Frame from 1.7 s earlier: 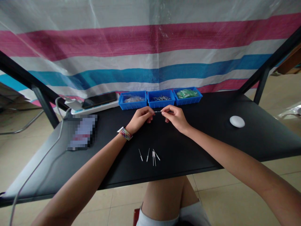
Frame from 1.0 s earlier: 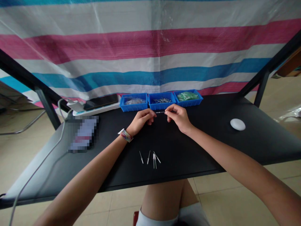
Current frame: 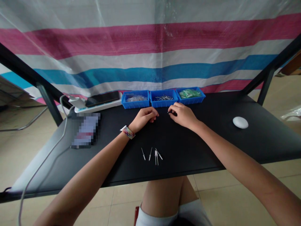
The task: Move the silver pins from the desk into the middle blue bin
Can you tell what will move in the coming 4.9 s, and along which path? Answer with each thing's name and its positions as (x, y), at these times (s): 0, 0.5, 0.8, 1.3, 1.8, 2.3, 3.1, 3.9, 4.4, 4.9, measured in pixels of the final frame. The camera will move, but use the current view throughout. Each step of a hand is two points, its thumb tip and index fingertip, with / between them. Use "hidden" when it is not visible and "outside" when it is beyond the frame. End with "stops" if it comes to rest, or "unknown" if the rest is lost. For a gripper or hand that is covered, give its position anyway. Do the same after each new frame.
silver pin: (156, 157) (156, 157) (156, 157) (156, 157) (156, 157) (156, 152) (161, 117) (162, 112) stops
right hand: (171, 114)/(169, 113) (172, 114)/(171, 115) (181, 100)/(179, 100) (168, 118)/(164, 119) (153, 150)/(152, 151) (158, 146)/(154, 151) (163, 117)/(165, 117) (166, 109)/(166, 113) (165, 112)/(166, 113) (165, 112)/(167, 111)

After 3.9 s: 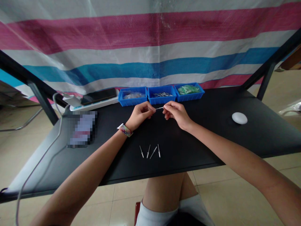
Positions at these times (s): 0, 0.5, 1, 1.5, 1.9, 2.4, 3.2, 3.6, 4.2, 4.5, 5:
silver pin: (159, 109) (160, 109) (160, 109) (160, 109) (160, 109) (160, 109) (159, 109) (159, 109) (168, 96) hidden hidden
left hand: (158, 111)/(153, 113) (158, 113)/(155, 112) (157, 110)/(155, 112) (158, 111)/(154, 110) (158, 111)/(155, 110) (158, 110)/(155, 111) (157, 107)/(154, 113) (157, 108)/(155, 114) (154, 103)/(154, 115) stops
right hand: (163, 106)/(165, 109) (163, 108)/(165, 110) (163, 109)/(165, 108) (163, 107)/(165, 110) (162, 110)/(165, 110) (163, 111)/(166, 110) (162, 109)/(165, 110) (162, 108)/(164, 110) (170, 96)/(171, 94) (166, 109)/(164, 110) (155, 153)/(155, 154)

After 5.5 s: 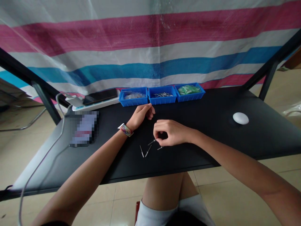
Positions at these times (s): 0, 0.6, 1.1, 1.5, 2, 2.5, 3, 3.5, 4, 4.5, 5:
silver pin: (152, 142) (159, 114) (159, 110) (160, 109) (159, 108) (159, 110) (159, 110) (159, 111) (159, 111) (159, 111) (167, 93)
left hand: (153, 104)/(154, 114) (156, 109)/(154, 116) (157, 110)/(154, 114) (158, 112)/(155, 111) (157, 109)/(155, 114) (157, 111)/(153, 114) (156, 112)/(154, 114) (157, 112)/(155, 115) (157, 112)/(155, 114) (157, 112)/(154, 114) (155, 110)/(155, 113)
right hand: (158, 139)/(159, 141) (160, 117)/(163, 115) (161, 113)/(162, 110) (163, 109)/(165, 109) (163, 109)/(165, 110) (162, 111)/(163, 109) (162, 110)/(163, 110) (162, 113)/(163, 109) (162, 111)/(163, 109) (163, 111)/(162, 110) (170, 98)/(169, 96)

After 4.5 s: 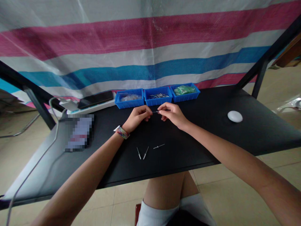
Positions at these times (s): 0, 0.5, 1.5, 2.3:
silver pin: (155, 112) (163, 94) hidden hidden
silver pin: (159, 146) (159, 146) (157, 145) (155, 110)
right hand: (159, 112)/(159, 111) (165, 99)/(165, 97) (155, 147)/(157, 149) (159, 112)/(161, 111)

